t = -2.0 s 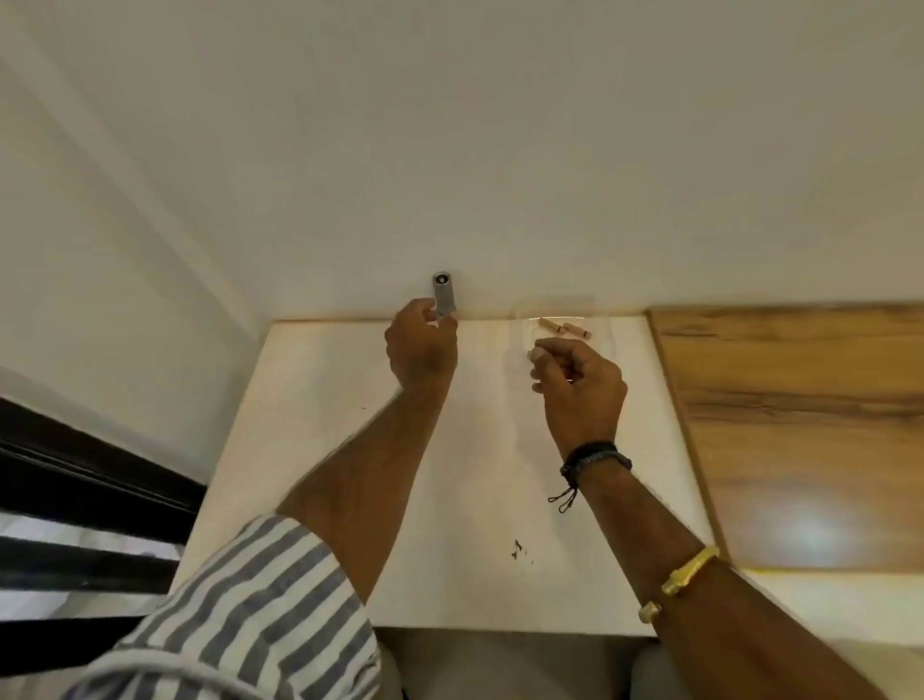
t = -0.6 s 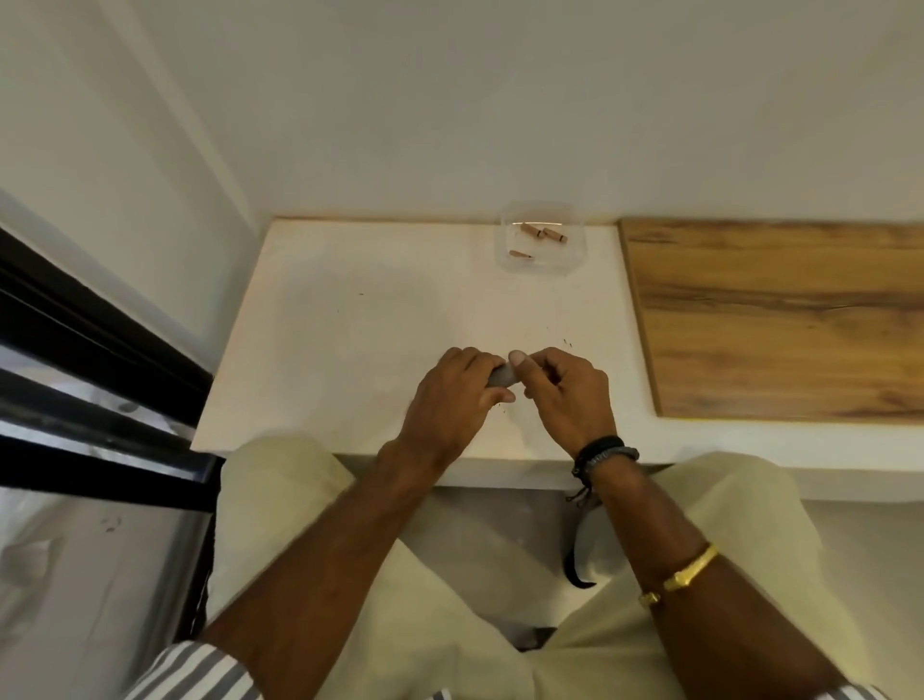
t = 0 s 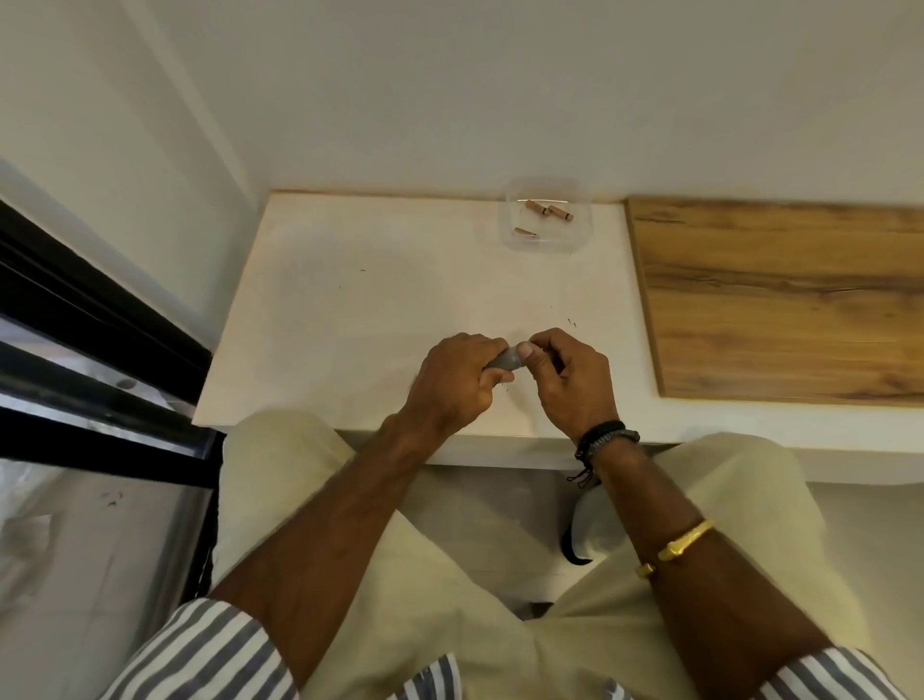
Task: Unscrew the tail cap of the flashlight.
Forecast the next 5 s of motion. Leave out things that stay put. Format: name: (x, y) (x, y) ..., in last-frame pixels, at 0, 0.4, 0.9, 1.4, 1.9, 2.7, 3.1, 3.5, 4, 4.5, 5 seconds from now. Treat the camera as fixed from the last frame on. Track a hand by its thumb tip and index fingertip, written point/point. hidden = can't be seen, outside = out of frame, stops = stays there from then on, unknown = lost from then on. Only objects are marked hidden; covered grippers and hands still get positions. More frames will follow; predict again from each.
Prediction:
grey flashlight body: (504, 361) (518, 376) (505, 363) (495, 363) (496, 369) (494, 372) (500, 367) (499, 368) (499, 370) (498, 371) (490, 359)
round flashlight tail cap: (521, 354) (519, 355) (515, 357) (512, 359) (513, 365) (511, 370) (522, 363) (520, 366) (520, 366) (518, 369) (563, 343)
left hand: (511, 369)/(503, 364) (517, 383)/(515, 360) (509, 367)/(506, 365) (492, 366)/(491, 368) stops
right hand: (525, 343)/(526, 354) (549, 341)/(547, 383) (526, 333)/(534, 364) (517, 343)/(520, 352) (516, 357)/(514, 353) (515, 358)/(515, 351) (511, 373)/(515, 327) (523, 371)/(516, 356) (518, 370)/(519, 353) (517, 364)/(519, 353) (558, 346)/(567, 338)

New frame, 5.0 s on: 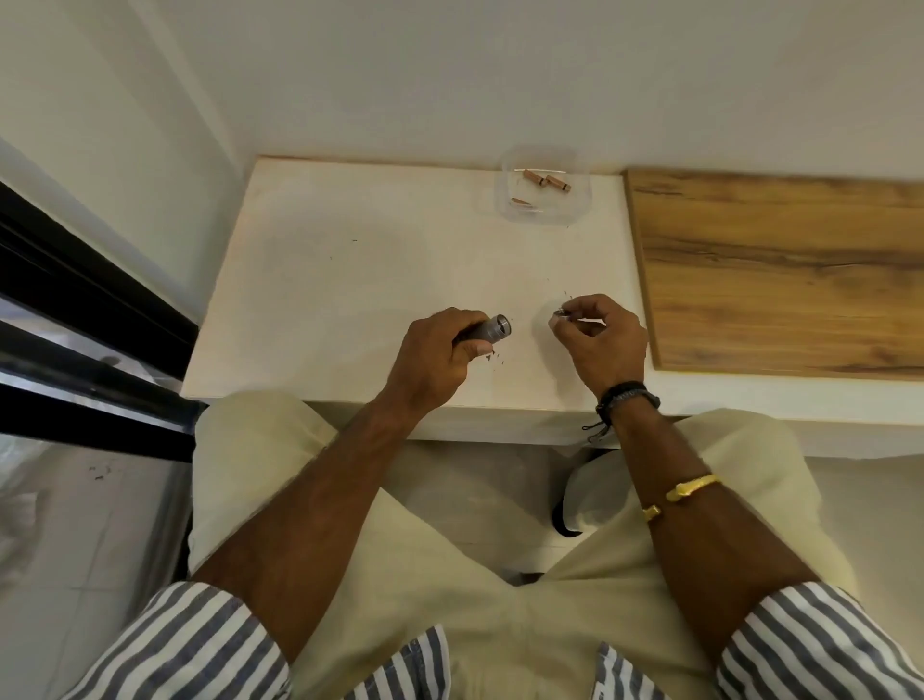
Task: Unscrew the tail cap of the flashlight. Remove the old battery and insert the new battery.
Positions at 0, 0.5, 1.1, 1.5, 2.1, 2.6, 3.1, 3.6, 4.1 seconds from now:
grey flashlight body: (487, 331) (493, 331) (517, 323) (475, 298) (461, 292) stops
black battery holder: hidden hidden (533, 337) (538, 322) (539, 314) (516, 317) (493, 339) (491, 348) (494, 354)
black and copper battery: hidden hidden hidden (542, 320) (543, 313) (522, 316) (500, 340) (498, 350) (499, 353)
left hand: (484, 344)/(485, 328) (487, 342)/(489, 327) (494, 315)/(514, 308) (479, 316)/(471, 294) (467, 309)/(454, 275) (494, 315)/(491, 294) (482, 324)/(486, 311) (485, 331)/(487, 326) (487, 335)/(490, 335)
right hand: (555, 318)/(564, 310) (561, 312)/(577, 313) (540, 326)/(526, 325) (553, 324)/(546, 322) (556, 329)/(549, 317) (534, 332)/(526, 322) (517, 348)/(507, 336) (512, 357)/(504, 340) (516, 353)/(499, 348)

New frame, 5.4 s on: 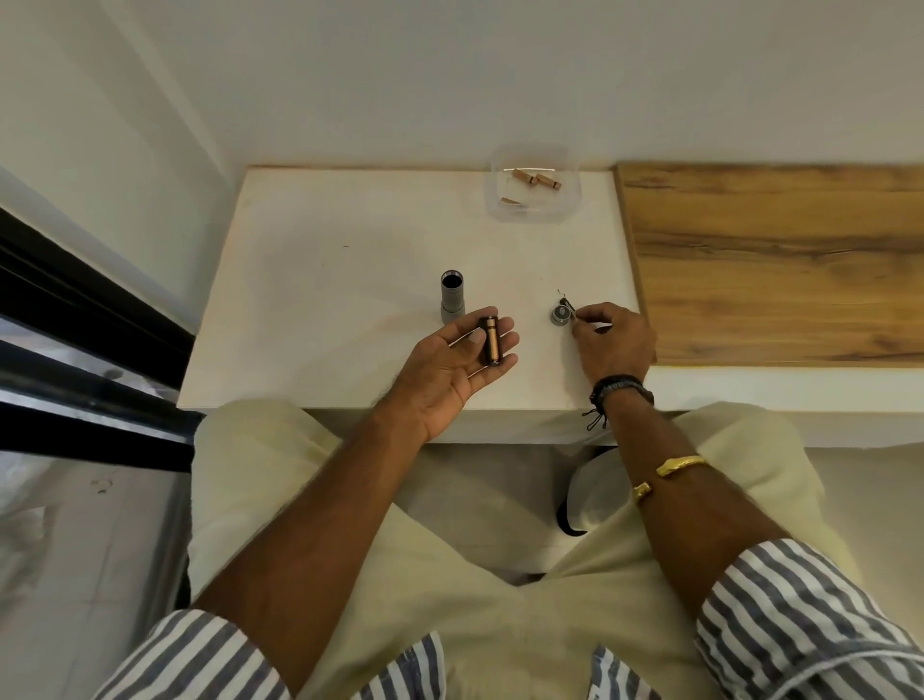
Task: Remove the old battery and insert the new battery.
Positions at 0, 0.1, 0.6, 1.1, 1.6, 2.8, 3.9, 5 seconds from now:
copper battery: (494, 342) (492, 342) (498, 349) (502, 356) (504, 354) (586, 311) stops
grey and orange battery: hidden hidden hidden hidden hidden (494, 344) (496, 352) (512, 351)
right hand: (579, 318)/(578, 313) (574, 317)/(578, 312) (503, 342)/(501, 334) (505, 352)/(503, 343) (511, 351)/(509, 340) (594, 319)/(596, 312) (499, 341)/(500, 339) (514, 348)/(515, 337)

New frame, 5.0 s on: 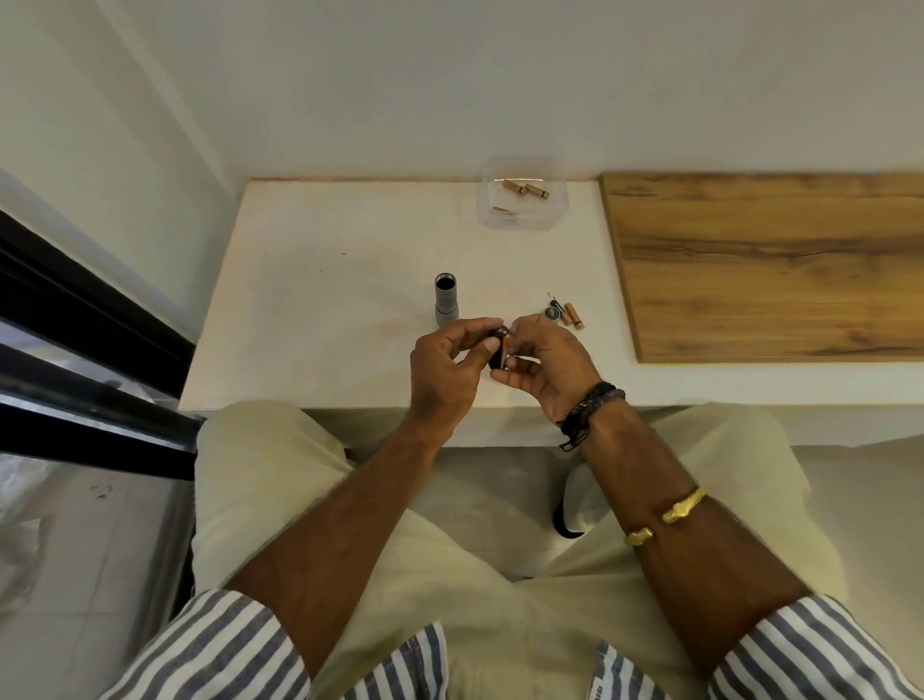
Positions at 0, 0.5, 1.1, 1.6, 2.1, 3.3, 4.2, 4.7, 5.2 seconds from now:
black battery holder: (498, 348) (492, 343) (497, 351) (496, 340) (498, 329) (496, 327) (485, 350) (499, 359) (487, 352)
grey and orange battery: (505, 348) (507, 337) (592, 314) (582, 314) hidden (582, 315) stops
copper battery: (504, 211) (504, 211) (504, 211) (504, 211) (504, 211) (520, 215) (502, 340) (502, 361) (489, 349)
left hand: (489, 340)/(493, 320) (480, 334)/(479, 319) (489, 345)/(490, 334) (485, 333)/(493, 327) (487, 319)/(496, 315) (486, 316)/(495, 313) (477, 334)/(482, 329) (489, 343)/(493, 336) (479, 338)/(482, 329)
right hand: (508, 346)/(509, 337) (512, 325)/(510, 323) (590, 322)/(598, 315) (586, 324)/(589, 318) (547, 253)/(543, 241) (522, 224)/(521, 214) (517, 339)/(528, 326) (511, 345)/(508, 329) (501, 360)/(495, 349)

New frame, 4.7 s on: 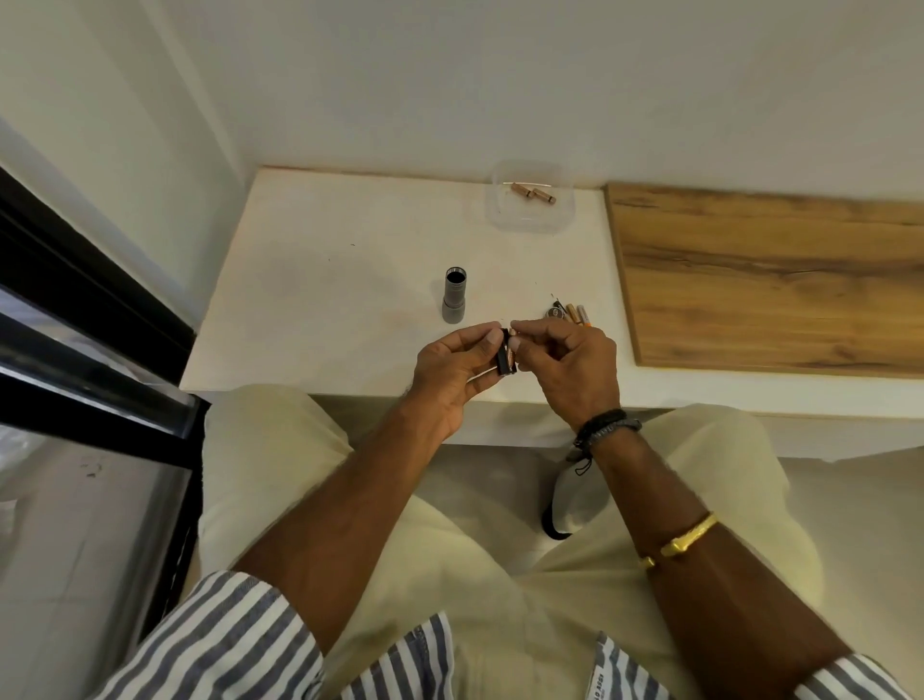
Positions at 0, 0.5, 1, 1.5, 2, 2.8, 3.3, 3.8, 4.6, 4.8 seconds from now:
black battery holder: (505, 352) (494, 345) (500, 328) (507, 330) (502, 327) (500, 340) (498, 346) (504, 353) (501, 341) (494, 336)
copper battery: (510, 354) (497, 343) (498, 331) hidden hidden hidden hidden hidden hidden hidden
copper battery: (543, 196) (543, 196) (543, 196) (543, 196) (536, 192) (538, 313) (513, 341) (507, 346) (501, 343) (490, 338)
left hand: (498, 336)/(501, 329) (487, 331)/(489, 322) (489, 319)/(495, 314) (496, 323)/(505, 317) (490, 320)/(502, 314) (492, 331)/(503, 323) (492, 335)/(499, 326) (496, 344)/(508, 335) (493, 336)/(502, 330) (488, 330)/(495, 327)
right hand: (519, 338)/(517, 323) (508, 353)/(502, 342) (545, 281)/(541, 272) (548, 195)/(539, 190) (551, 185)/(555, 179) (545, 319)/(542, 301) (526, 357)/(516, 336) (517, 360)/(507, 343) (529, 330)/(532, 324) (532, 298)/(537, 293)

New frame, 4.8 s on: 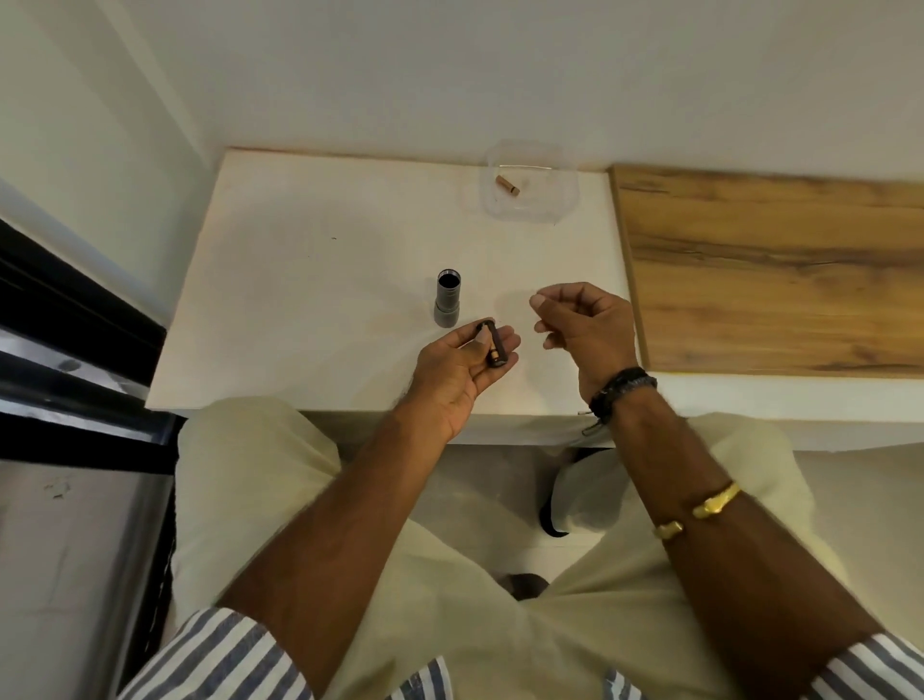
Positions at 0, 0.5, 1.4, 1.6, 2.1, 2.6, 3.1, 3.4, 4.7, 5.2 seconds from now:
black battery holder: (492, 343) (495, 328) (493, 325) (501, 334) (501, 356) (499, 371) (508, 373) (504, 369) (514, 360) (528, 348)
copper battery: (507, 186) (507, 186) (542, 163) (555, 227) (541, 343) (546, 345) (518, 369) (511, 377) hidden hidden
left hand: (486, 339)/(493, 333) (489, 324)/(496, 320) (486, 321)/(493, 319) (494, 331)/(501, 326) (493, 356)/(503, 343) (493, 370)/(503, 359) (505, 372)/(508, 354) (500, 369)/(502, 351) (506, 357)/(497, 337) (459, 296)/(441, 271)
right hand: (535, 303)/(540, 298) (532, 172)/(529, 165) (543, 178)/(535, 157) (552, 244)/(551, 219) (554, 361)/(552, 342) (565, 334)/(568, 322) (529, 348)/(533, 341) (518, 354)/(515, 344) (502, 371)/(513, 344) (529, 355)/(544, 328)

